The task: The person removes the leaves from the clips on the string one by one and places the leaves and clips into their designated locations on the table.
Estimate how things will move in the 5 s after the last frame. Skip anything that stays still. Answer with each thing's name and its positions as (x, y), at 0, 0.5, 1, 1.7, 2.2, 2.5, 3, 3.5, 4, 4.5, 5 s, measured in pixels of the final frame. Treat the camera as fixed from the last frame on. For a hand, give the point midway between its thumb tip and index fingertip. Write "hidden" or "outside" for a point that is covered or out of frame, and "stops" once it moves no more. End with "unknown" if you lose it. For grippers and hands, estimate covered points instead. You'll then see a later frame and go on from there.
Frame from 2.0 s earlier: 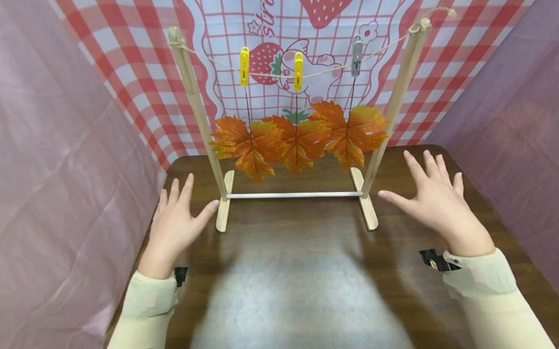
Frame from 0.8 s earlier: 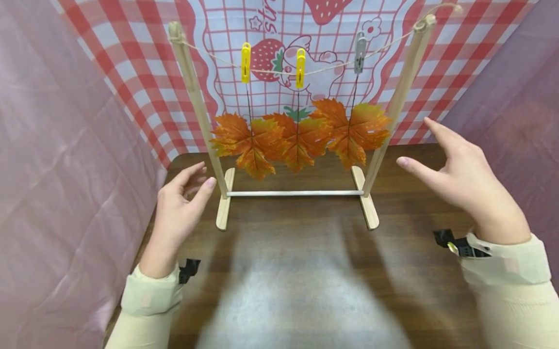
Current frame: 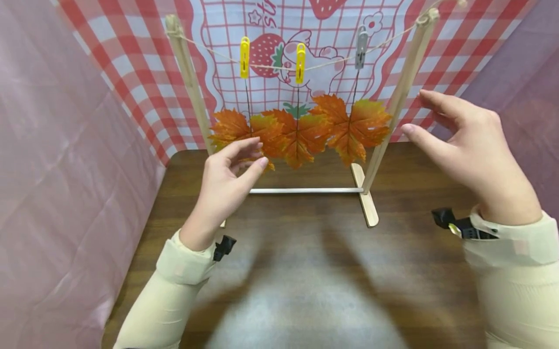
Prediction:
left hand: (270, 152) (309, 137) (330, 123) (351, 99) (360, 90) (362, 86) (363, 83) (367, 82) (368, 83) (369, 83) (371, 88)
right hand: (415, 113) (415, 89) (405, 70) (392, 43) (383, 29) (380, 24) (374, 36) (368, 41) (367, 42) (372, 39) (374, 26)

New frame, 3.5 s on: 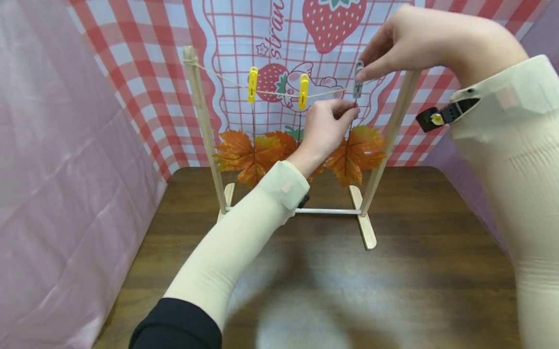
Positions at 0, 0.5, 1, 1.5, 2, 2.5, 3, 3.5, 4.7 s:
gray clothes clip: (358, 81) (359, 82) (361, 79) (362, 73) (365, 63) (372, 58) (377, 55) (381, 51) (388, 80)
orange maple leaf: (354, 153) (354, 153) (355, 154) (355, 156) (356, 161) (364, 169) (371, 180) (375, 188) (365, 204)
left hand: (364, 109) (364, 109) (366, 110) (367, 114) (372, 122) (387, 134) (393, 147) (398, 154) (390, 167)
right hand: (364, 73) (363, 73) (368, 72) (370, 60) (374, 52) (383, 45) (388, 39) (391, 41) (399, 79)

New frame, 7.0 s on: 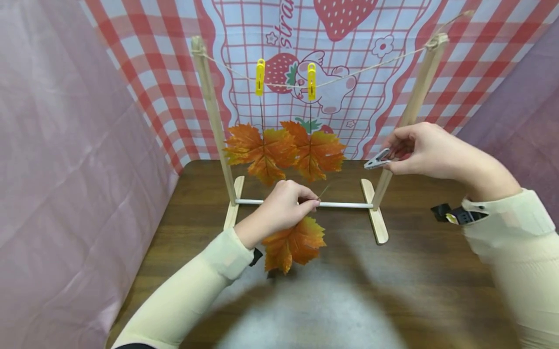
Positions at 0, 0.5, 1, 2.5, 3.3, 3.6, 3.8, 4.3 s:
gray clothes clip: (378, 160) (364, 178) (356, 194) (345, 216) (342, 226) stops
orange maple leaf: (293, 242) (271, 252) (251, 265) (239, 285) (241, 289) stops
left hand: (325, 203) (304, 210) (286, 222) (272, 247) stops
right hand: (387, 162) (375, 180) (365, 195) (354, 218) (352, 227) stops

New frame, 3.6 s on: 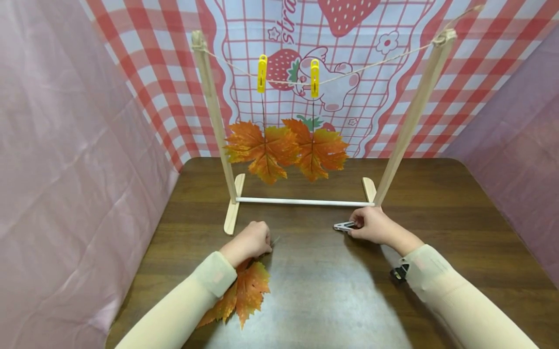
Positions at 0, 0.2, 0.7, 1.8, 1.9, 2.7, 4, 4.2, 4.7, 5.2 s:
left hand: (274, 250) (274, 249) (274, 249) (286, 222) (286, 220) (292, 200) (298, 164) (300, 157) (307, 138) (312, 121)
right hand: (355, 229) (356, 229) (355, 229) (356, 211) (357, 209) (364, 189) (365, 150) (364, 141) (358, 121) (353, 97)

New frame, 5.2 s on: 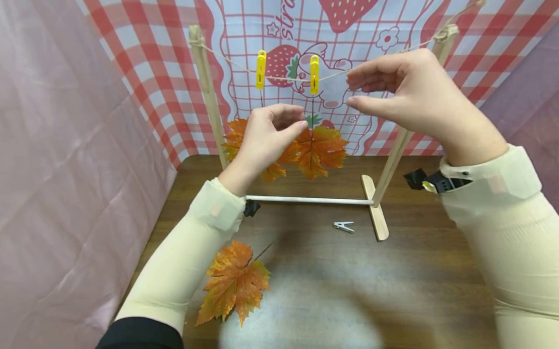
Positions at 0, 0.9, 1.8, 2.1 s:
left hand: (311, 119) (316, 106) (323, 106) (324, 107)
right hand: (353, 94) (342, 64) (322, 67) (318, 68)

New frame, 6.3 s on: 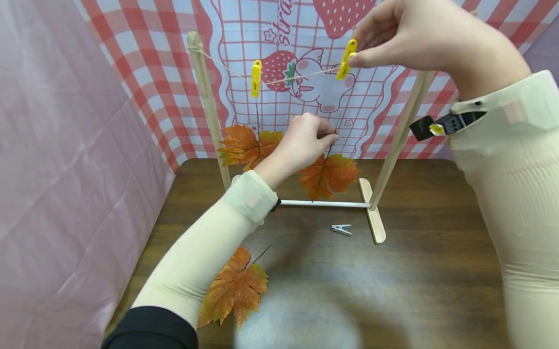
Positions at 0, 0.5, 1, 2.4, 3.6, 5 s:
yellow clothes clip: (347, 60) (350, 76) (355, 93) (351, 150) (340, 203) (334, 233)
orange maple leaf: (328, 174) (330, 181) (333, 194) (294, 233) (250, 263) (247, 296)
left hand: (343, 139) (346, 148) (352, 161) (319, 197) (282, 227) (282, 263)
right hand: (357, 59) (361, 78) (364, 94) (359, 150) (350, 204) (343, 234)

